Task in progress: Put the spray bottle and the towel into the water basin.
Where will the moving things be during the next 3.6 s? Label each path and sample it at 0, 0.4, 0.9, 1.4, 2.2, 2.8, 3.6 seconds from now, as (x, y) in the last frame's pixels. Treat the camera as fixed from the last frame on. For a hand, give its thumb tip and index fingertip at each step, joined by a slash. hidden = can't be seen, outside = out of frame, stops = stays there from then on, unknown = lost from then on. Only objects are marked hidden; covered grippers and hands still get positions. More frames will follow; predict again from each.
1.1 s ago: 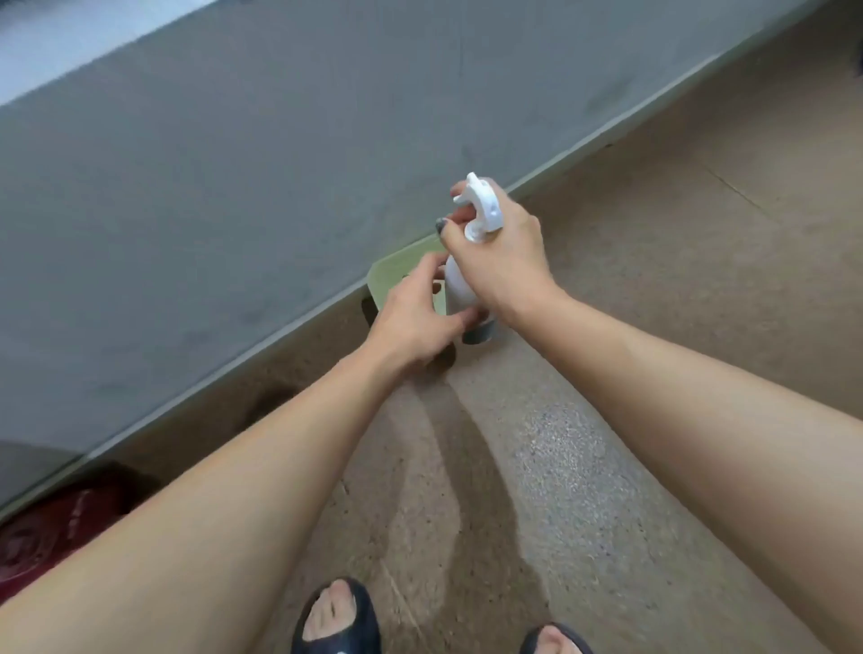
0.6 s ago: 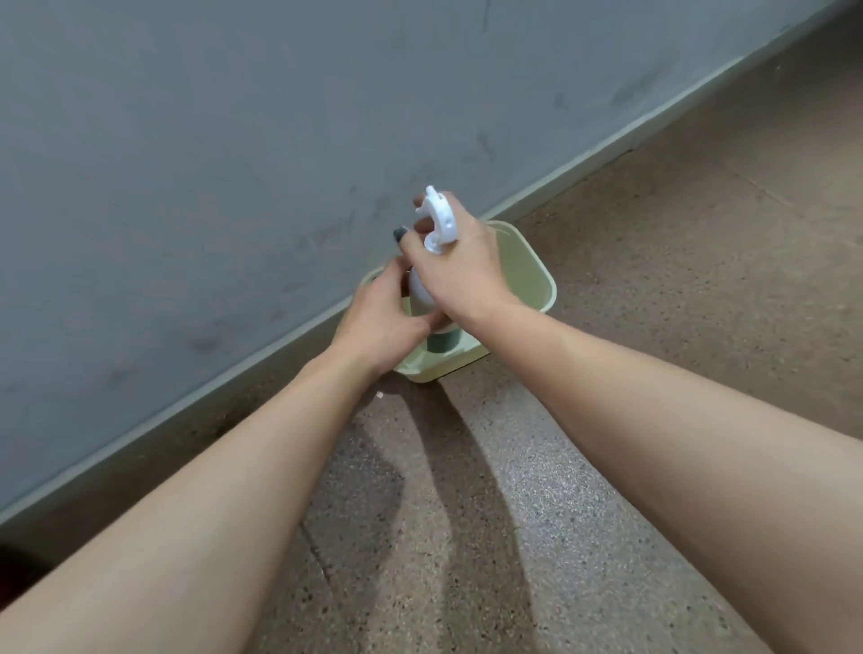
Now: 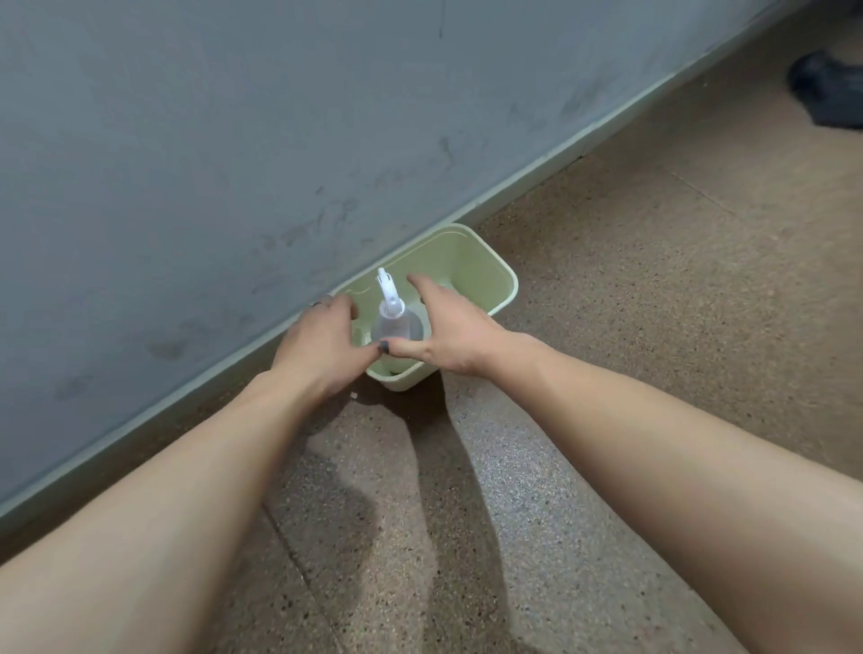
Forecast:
brown towel: hidden hidden outside outside outside (504, 387) (442, 296)
left hand: (383, 343)/(357, 324) (615, 472)/(583, 451) outside outside outside (507, 346)/(503, 335) (419, 279)/(413, 224)
right hand: (380, 347)/(413, 281) (629, 427)/(624, 409) outside outside outside (513, 388)/(486, 362) (443, 279)/(464, 249)

